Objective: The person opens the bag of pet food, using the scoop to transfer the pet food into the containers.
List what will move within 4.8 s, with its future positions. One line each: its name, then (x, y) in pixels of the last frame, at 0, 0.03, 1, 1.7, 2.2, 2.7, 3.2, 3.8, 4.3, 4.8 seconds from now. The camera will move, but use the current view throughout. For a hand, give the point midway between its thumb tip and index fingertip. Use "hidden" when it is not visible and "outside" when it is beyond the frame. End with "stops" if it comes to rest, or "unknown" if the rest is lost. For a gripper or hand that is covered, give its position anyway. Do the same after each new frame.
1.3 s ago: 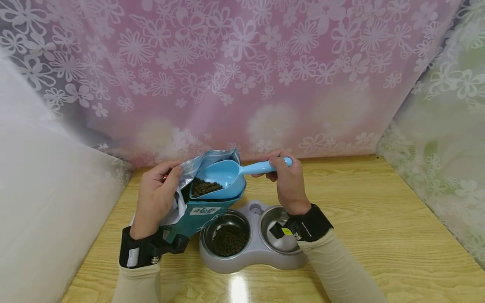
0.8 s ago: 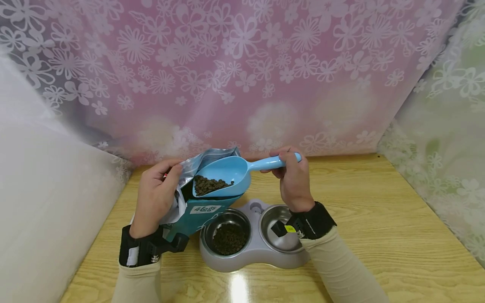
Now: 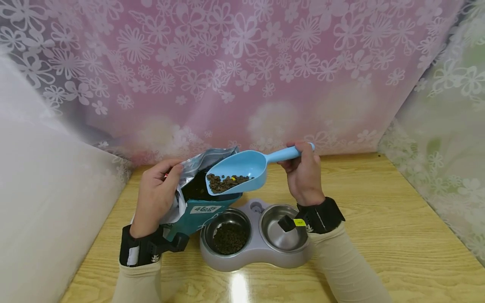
blue plastic scoop: (251, 167) (253, 167) (291, 181) (286, 186) (285, 189) (286, 190) (287, 190) (297, 162) (272, 170) (263, 174)
scoopful of brown kibble: (226, 182) (228, 183) (284, 199) (281, 204) (279, 209) (279, 227) (281, 237) stops
right hand: (295, 144) (296, 144) (310, 137) (298, 143) (293, 148) (291, 153) (295, 153) (324, 134) (283, 169) (274, 183)

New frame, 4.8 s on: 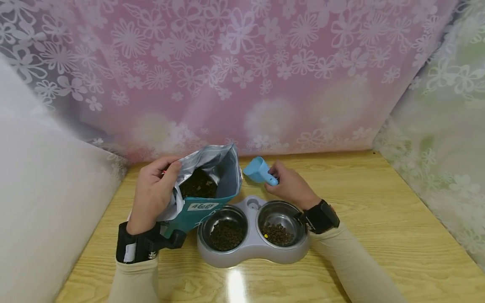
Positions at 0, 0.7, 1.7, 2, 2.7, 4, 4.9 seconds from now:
teal pet food bag: (198, 195) (198, 195) (198, 196) (198, 196) (193, 198) (194, 190) (177, 189)
blue plastic scoop: (260, 172) (251, 181) (254, 184) stops
left hand: (185, 161) (185, 161) (186, 161) (186, 162) (190, 163) (185, 184) (187, 191)
right hand: (271, 181) (270, 202) (265, 188) (258, 197) (217, 207) (209, 181) (197, 175)

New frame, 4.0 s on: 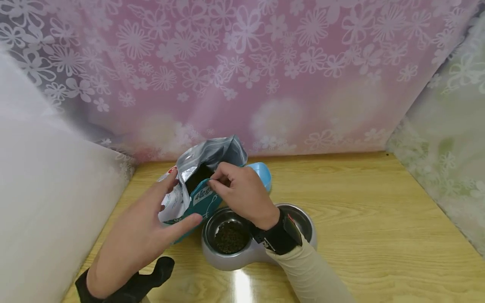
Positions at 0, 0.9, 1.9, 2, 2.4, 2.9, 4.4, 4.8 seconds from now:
teal pet food bag: (197, 194) (181, 193) (154, 190) (153, 189) (155, 188) stops
left hand: (188, 187) (190, 195) (137, 166) (137, 165) (138, 165) (139, 165) (130, 164) (125, 165)
right hand: (213, 184) (201, 178) (151, 166) (154, 164) (160, 158) (177, 149) (189, 139) (199, 134)

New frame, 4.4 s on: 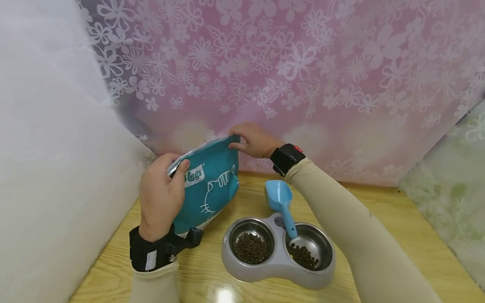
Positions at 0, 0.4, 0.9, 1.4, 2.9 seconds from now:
right hand: (232, 147) (241, 143) (243, 144) (244, 142) (238, 129)

